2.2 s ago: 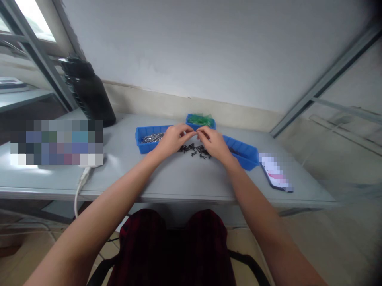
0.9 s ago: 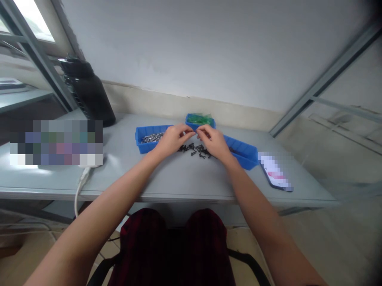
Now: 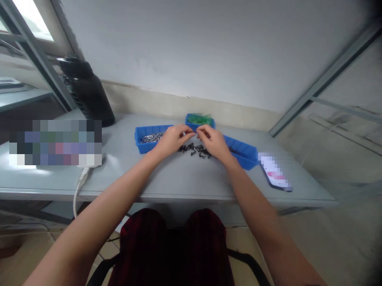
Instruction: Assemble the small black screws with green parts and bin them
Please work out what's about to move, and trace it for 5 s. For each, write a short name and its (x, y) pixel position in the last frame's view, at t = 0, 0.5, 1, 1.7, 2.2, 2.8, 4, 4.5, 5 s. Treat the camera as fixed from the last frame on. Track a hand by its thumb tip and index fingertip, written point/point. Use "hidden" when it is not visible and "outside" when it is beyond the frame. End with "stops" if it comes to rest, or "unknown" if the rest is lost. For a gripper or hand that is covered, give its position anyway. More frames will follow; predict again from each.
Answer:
small black screw: (196, 131) (196, 131) (196, 131) (196, 132) (196, 131) (229, 137) hidden hidden hidden
left hand: (194, 134)/(194, 136) (194, 134)/(194, 137) (194, 135)/(193, 137) (194, 134)/(194, 136) (193, 133)/(193, 135) (196, 151)/(195, 153) (190, 142)/(192, 144) (187, 135)/(189, 136) (188, 136)/(190, 137)
right hand: (197, 131)/(196, 134) (197, 131)/(196, 134) (197, 131)/(196, 135) (198, 131)/(196, 134) (197, 132)/(196, 135) (229, 138)/(226, 140) (197, 134)/(194, 134) stops

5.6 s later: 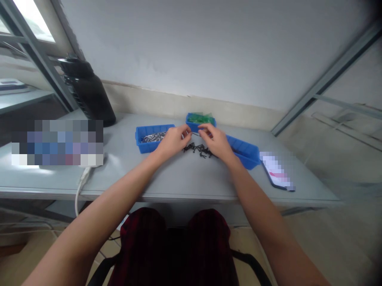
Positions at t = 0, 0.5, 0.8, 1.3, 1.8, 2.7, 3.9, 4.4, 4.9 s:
small black screw: (195, 133) (194, 133) (194, 133) (194, 132) (195, 131) (213, 127) hidden hidden hidden
left hand: (189, 135)/(191, 136) (188, 134)/(190, 136) (188, 134)/(190, 136) (189, 134)/(190, 136) (191, 132)/(194, 131) (197, 141)/(198, 139) (196, 152)/(194, 154) (194, 141)/(193, 143) (192, 140)/(194, 142)
right hand: (199, 132)/(196, 129) (198, 132)/(195, 130) (198, 132)/(195, 130) (196, 135)/(194, 136) (198, 134)/(196, 136) (215, 129)/(210, 131) (199, 136)/(194, 133) (200, 135)/(195, 134) (197, 139)/(193, 138)

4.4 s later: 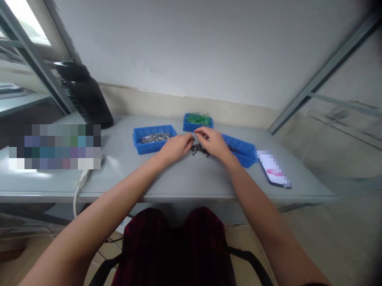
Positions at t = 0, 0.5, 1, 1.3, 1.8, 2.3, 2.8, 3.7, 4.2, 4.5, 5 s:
left hand: (192, 141)/(191, 144) (190, 140)/(191, 142) (189, 139)/(192, 140) (191, 137)/(191, 140) (191, 137)/(191, 141) (193, 135)/(193, 137) (190, 134)/(191, 136) (194, 142)/(195, 146) (195, 141)/(195, 142) (195, 141)/(195, 144) (193, 138)/(194, 141)
right hand: (197, 135)/(193, 134) (194, 139)/(190, 138) (194, 140)/(190, 142) (197, 135)/(192, 134) (196, 136)/(192, 135) (197, 132)/(193, 131) (196, 133)/(194, 132) (195, 134)/(194, 136) (197, 131)/(197, 132) stops

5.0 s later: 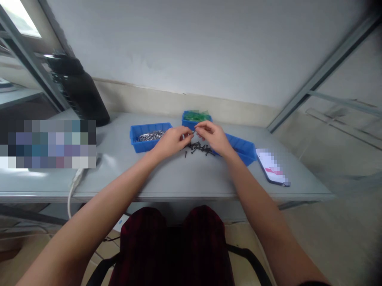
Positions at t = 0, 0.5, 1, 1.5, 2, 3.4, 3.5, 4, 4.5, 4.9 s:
small black screw: (195, 132) (194, 131) (190, 133) (209, 133) hidden hidden hidden hidden hidden hidden
left hand: (191, 136)/(192, 139) (190, 132)/(190, 135) (188, 135)/(189, 137) (193, 148)/(191, 151) (187, 153)/(189, 156) (190, 132)/(191, 134) (190, 133)/(191, 135) (192, 139)/(193, 141) (190, 136)/(190, 139) (192, 139)/(192, 142)
right hand: (196, 129)/(196, 129) (196, 128)/(195, 129) (191, 137)/(190, 139) (211, 131)/(211, 133) (217, 133)/(213, 131) (194, 135)/(191, 133) (193, 137)/(189, 137) (196, 134)/(191, 133) (196, 133)/(192, 133) (196, 139)/(191, 139)

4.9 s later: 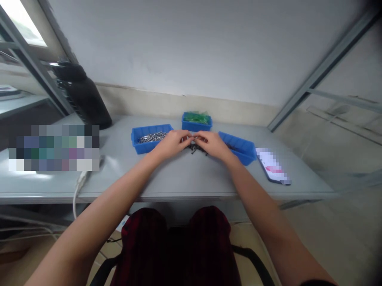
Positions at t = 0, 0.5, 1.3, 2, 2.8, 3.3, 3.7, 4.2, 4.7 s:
small black screw: (194, 137) (217, 131) (224, 128) hidden hidden hidden hidden hidden hidden
left hand: (193, 140)/(192, 142) (188, 152)/(187, 154) (185, 149)/(189, 151) (183, 147)/(189, 147) (193, 139)/(195, 133) (191, 137)/(193, 136) (193, 139)/(192, 139) stops
right hand: (196, 139)/(191, 140) (219, 132)/(218, 136) (225, 130)/(221, 128) (199, 139)/(196, 139) (200, 136)/(198, 139) stops

